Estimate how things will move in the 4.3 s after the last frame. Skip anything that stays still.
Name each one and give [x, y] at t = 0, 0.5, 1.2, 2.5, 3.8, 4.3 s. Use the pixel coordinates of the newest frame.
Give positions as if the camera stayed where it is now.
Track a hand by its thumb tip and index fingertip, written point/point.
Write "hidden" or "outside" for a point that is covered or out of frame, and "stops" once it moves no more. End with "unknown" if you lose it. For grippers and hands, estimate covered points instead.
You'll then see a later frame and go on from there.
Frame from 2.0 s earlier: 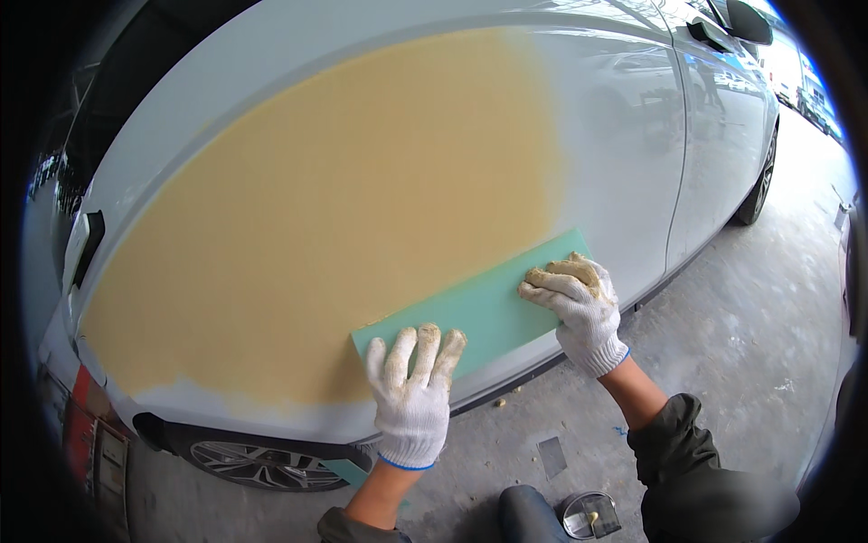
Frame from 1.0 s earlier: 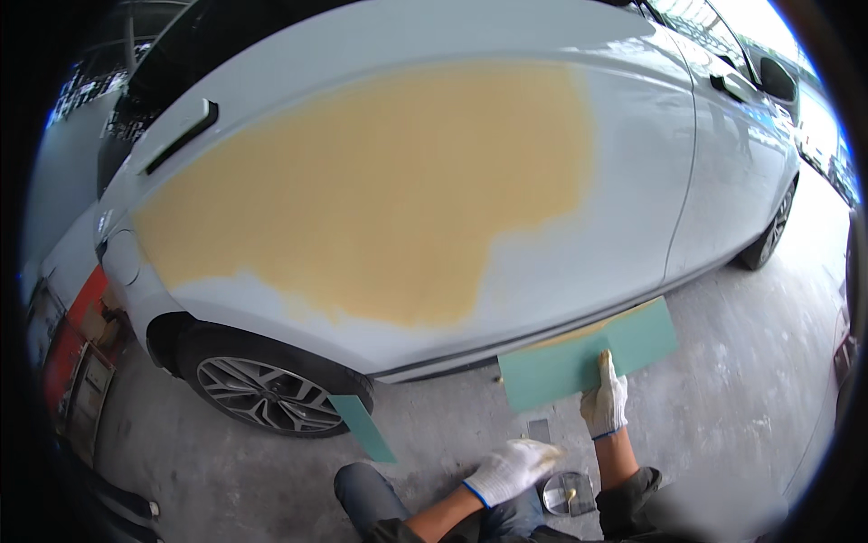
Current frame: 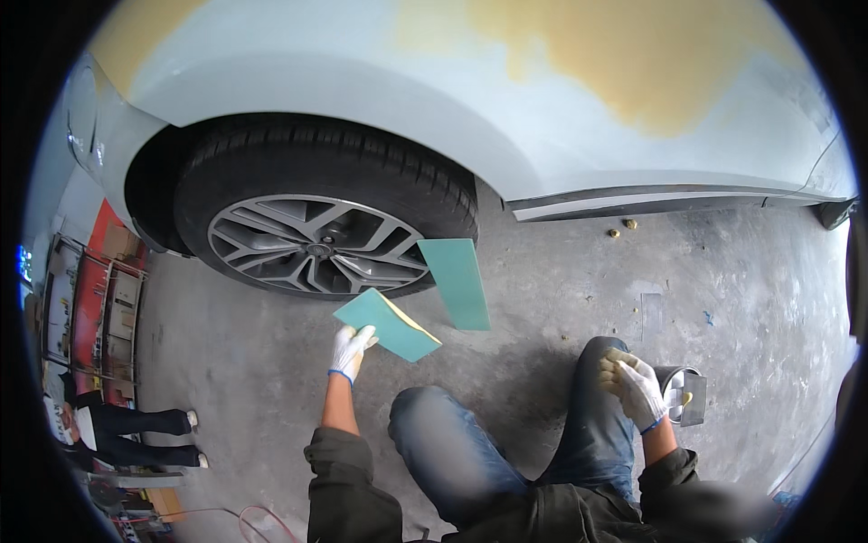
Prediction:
green plastic spreader with putty on its edge: [389, 324] [405, 296] [420, 306] stops
small rectangular metal scraper: [651, 316] [651, 316] [651, 316] [672, 426] [764, 348] [750, 363]
wide metal putty knife with a putty blob: [693, 399] [693, 399] [693, 399] [693, 399] [700, 276] [729, 299]
left hand: [370, 326]/[370, 319] [397, 295]/[402, 290] [360, 342]/[361, 332] [594, 387]/[603, 372] [698, 367]/[698, 340] [719, 323]/[709, 328]
right hand: [619, 360]/[609, 354] [627, 366]/[621, 358] [660, 339]/[669, 335] [664, 424]/[659, 426] [748, 349]/[732, 344] [734, 367]/[716, 362]

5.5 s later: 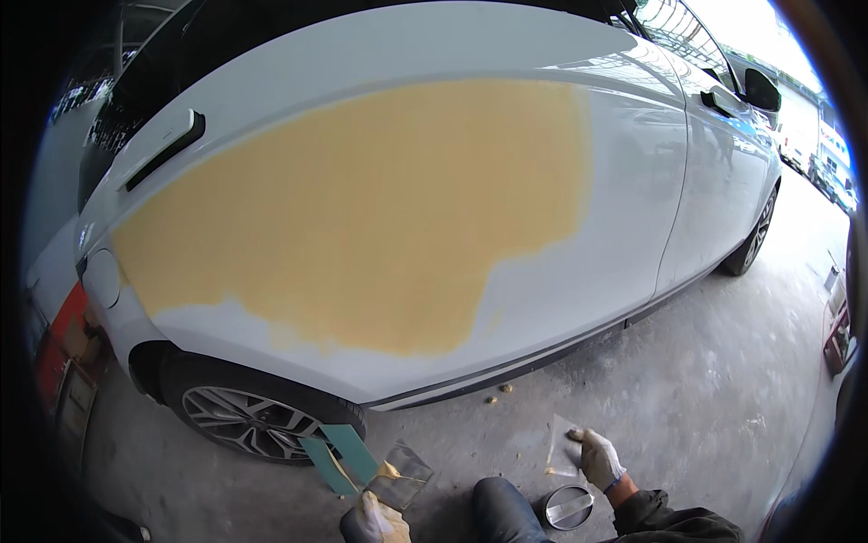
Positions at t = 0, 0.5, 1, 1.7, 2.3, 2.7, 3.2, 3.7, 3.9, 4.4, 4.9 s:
small rectangular metal scraper: [564, 447] [593, 406] [459, 93] [412, 98] [462, 362] [487, 83] [456, 96] [496, 359] [545, 162] [514, 94] [513, 165]
wide metal putty knife with a putty blob: [399, 476] [371, 474] [352, 463] [353, 464] [372, 394] [346, 404] [350, 410] [401, 366] [369, 353] [373, 378] [412, 372]
left hand: [368, 499]/[374, 491] [346, 492]/[336, 479] [324, 487]/[314, 472] [323, 490]/[314, 475] [299, 385]/[308, 382] [281, 408]/[295, 402] [291, 408]/[303, 400] [336, 345]/[347, 346] [305, 355]/[321, 359] [313, 375]/[324, 372] [353, 361]/[363, 364]
right hand: [580, 439]/[570, 430] [606, 397]/[607, 392] [489, 117]/[468, 95] [456, 97]/[429, 86] [492, 355]/[464, 340] [510, 107]/[488, 84] [498, 103]/[470, 91] [514, 353]/[488, 333] [562, 187]/[539, 169] [528, 116]/[508, 97] [547, 182]/[525, 156]

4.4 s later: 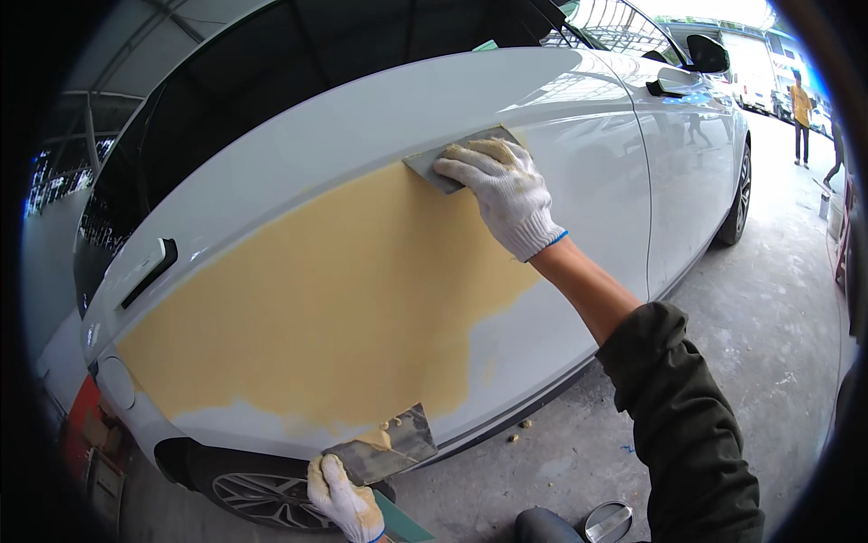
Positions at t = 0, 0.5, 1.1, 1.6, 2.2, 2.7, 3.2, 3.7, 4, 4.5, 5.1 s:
small rectangular metal scraper: [454, 157] [460, 242] [520, 138] [501, 142] [507, 175] [591, 242] [569, 126] [569, 124] [576, 122] [511, 447] [484, 500]
wide metal putty knife with a putty blob: [387, 447] [421, 438] [393, 432] [393, 431] [424, 443] [388, 466] [376, 481] [379, 474] [390, 475] [438, 469] [435, 505]
left hand: [326, 459]/[336, 454] [357, 443]/[368, 443] [329, 447]/[344, 439] [332, 444]/[345, 438] [362, 445]/[373, 450] [333, 473]/[342, 464] [326, 488]/[341, 483] [330, 483]/[346, 479] [341, 481]/[353, 476] [382, 464]/[393, 467] [423, 513]/[429, 509]
right hand: [473, 176]/[448, 162] [498, 251]/[471, 230] [531, 157]/[520, 139] [510, 162]/[498, 146] [536, 199]/[515, 178] [598, 256]/[583, 243] [588, 135]/[569, 126] [588, 135]/[567, 124] [601, 122]/[583, 114] [550, 445]/[529, 435] [481, 479]/[480, 481]

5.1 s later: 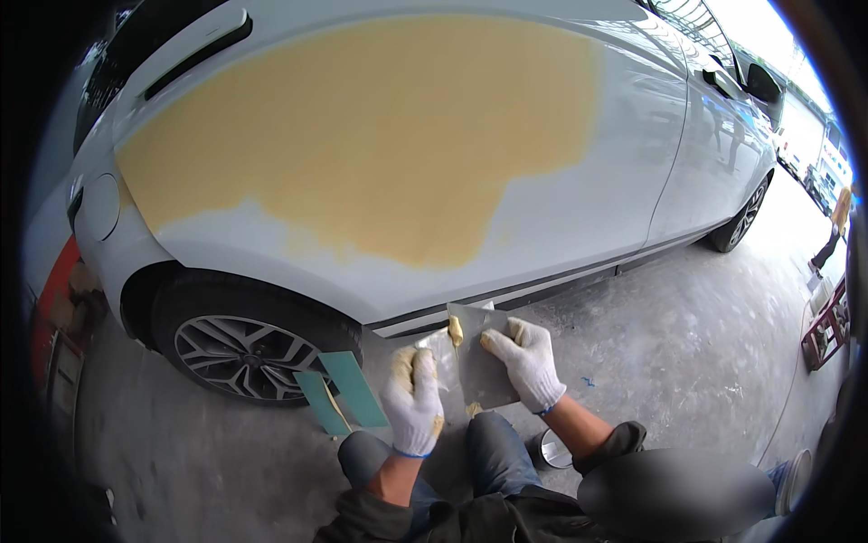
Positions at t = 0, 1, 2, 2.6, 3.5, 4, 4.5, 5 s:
small rectangular metal scraper: [484, 358] [428, 394] [499, 383] [517, 379] [524, 378] [501, 349] [480, 405] [495, 416]
wide metal putty knife with a putty blob: [441, 350] [409, 410] [379, 398] [379, 384] [399, 404] [365, 446] [373, 455] [325, 474]
left hand: [428, 357]/[432, 355] [365, 380]/[369, 377] [336, 392]/[346, 384] [339, 382]/[354, 370] [362, 417]/[364, 407] [334, 459]/[340, 445] [335, 457]/[344, 449] [279, 461]/[292, 462]
right hand: [488, 332]/[484, 337] [462, 407]/[452, 394] [506, 369]/[501, 369] [526, 369]/[523, 369] [538, 365]/[527, 363] [491, 339]/[483, 346] [486, 377]/[484, 378] [505, 401]/[502, 402]

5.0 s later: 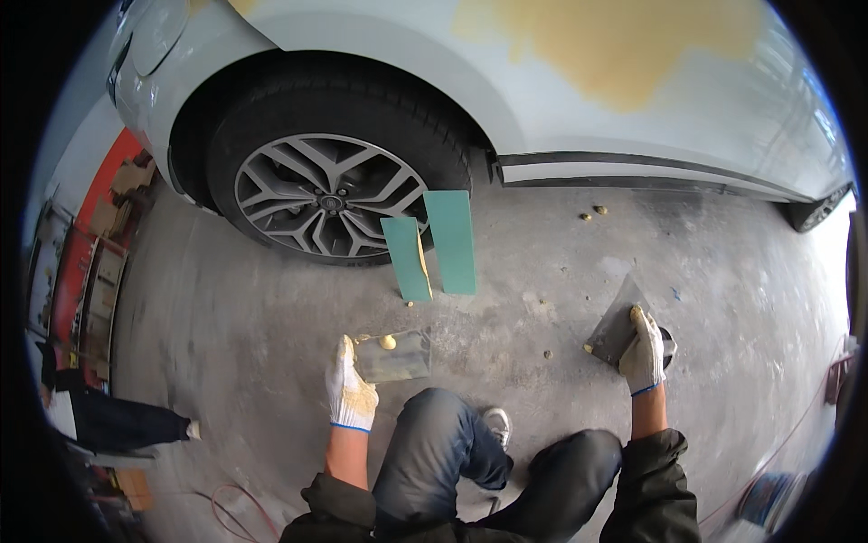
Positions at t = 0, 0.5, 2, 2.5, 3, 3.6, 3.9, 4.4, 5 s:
green plastic spreader with putty on its edge: [407, 258] [407, 258] [424, 259] [472, 298] [475, 319] [483, 311] [498, 307] [489, 320] [486, 320]
small rectangular metal scraper: [617, 323] [638, 302] [560, 348] [553, 340] [524, 322] [483, 328] [474, 322] [563, 316] [519, 322]
wide metal putty knife with a putty blob: [393, 356] [356, 335] [381, 273] [418, 361] [444, 387] [451, 385] [454, 384] [450, 381] [447, 379]
left hand: [337, 336]/[354, 336] [304, 337]/[321, 327] [399, 238]/[394, 242] [426, 313]/[424, 320] [446, 344]/[438, 346] [459, 346]/[447, 348] [463, 345]/[449, 347] [453, 342]/[440, 345] [454, 343]/[442, 346]
right hand: [635, 307]/[631, 307] [660, 287]/[653, 280] [569, 337]/[565, 337] [560, 329]/[557, 333] [530, 309]/[527, 313] [487, 313]/[484, 318] [480, 309]/[479, 317] [566, 301]/[562, 303] [527, 308]/[523, 312]

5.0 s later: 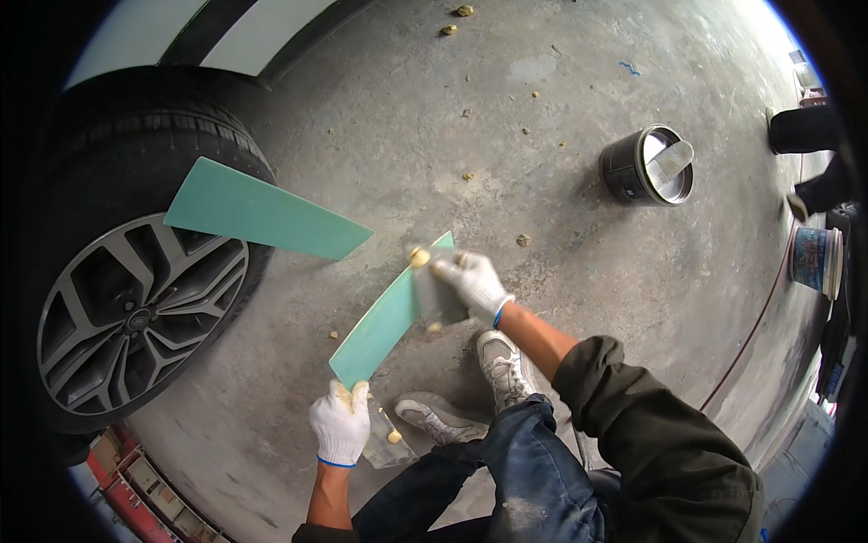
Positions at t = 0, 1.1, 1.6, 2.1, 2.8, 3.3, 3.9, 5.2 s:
green plastic spreader with putty on its edge: [388, 315] [422, 334] [418, 323] [420, 304] [482, 249] [456, 279] [422, 289] [437, 295]
small rectangular metal scraper: [437, 288] [528, 282] [461, 382] [533, 253] [411, 334] [445, 286] [465, 257] [516, 333]
wide metal putty knife with a putty blob: [385, 438] [363, 424] [370, 430] [368, 431] [368, 424] hidden hidden [381, 402]
left hand: [363, 384]/[352, 395] [343, 396]/[356, 365] [358, 385]/[365, 358] [357, 371]/[351, 364] [354, 362]/[345, 363] [343, 358]/[334, 345] [339, 350]/[325, 339] [383, 330]/[371, 321]
right hand: [437, 264]/[436, 265] [510, 271]/[513, 275] [440, 348]/[449, 339] [520, 228]/[521, 239] [399, 309]/[396, 313] [385, 300]/[378, 305] [465, 235]/[460, 240] [513, 315]/[474, 317]

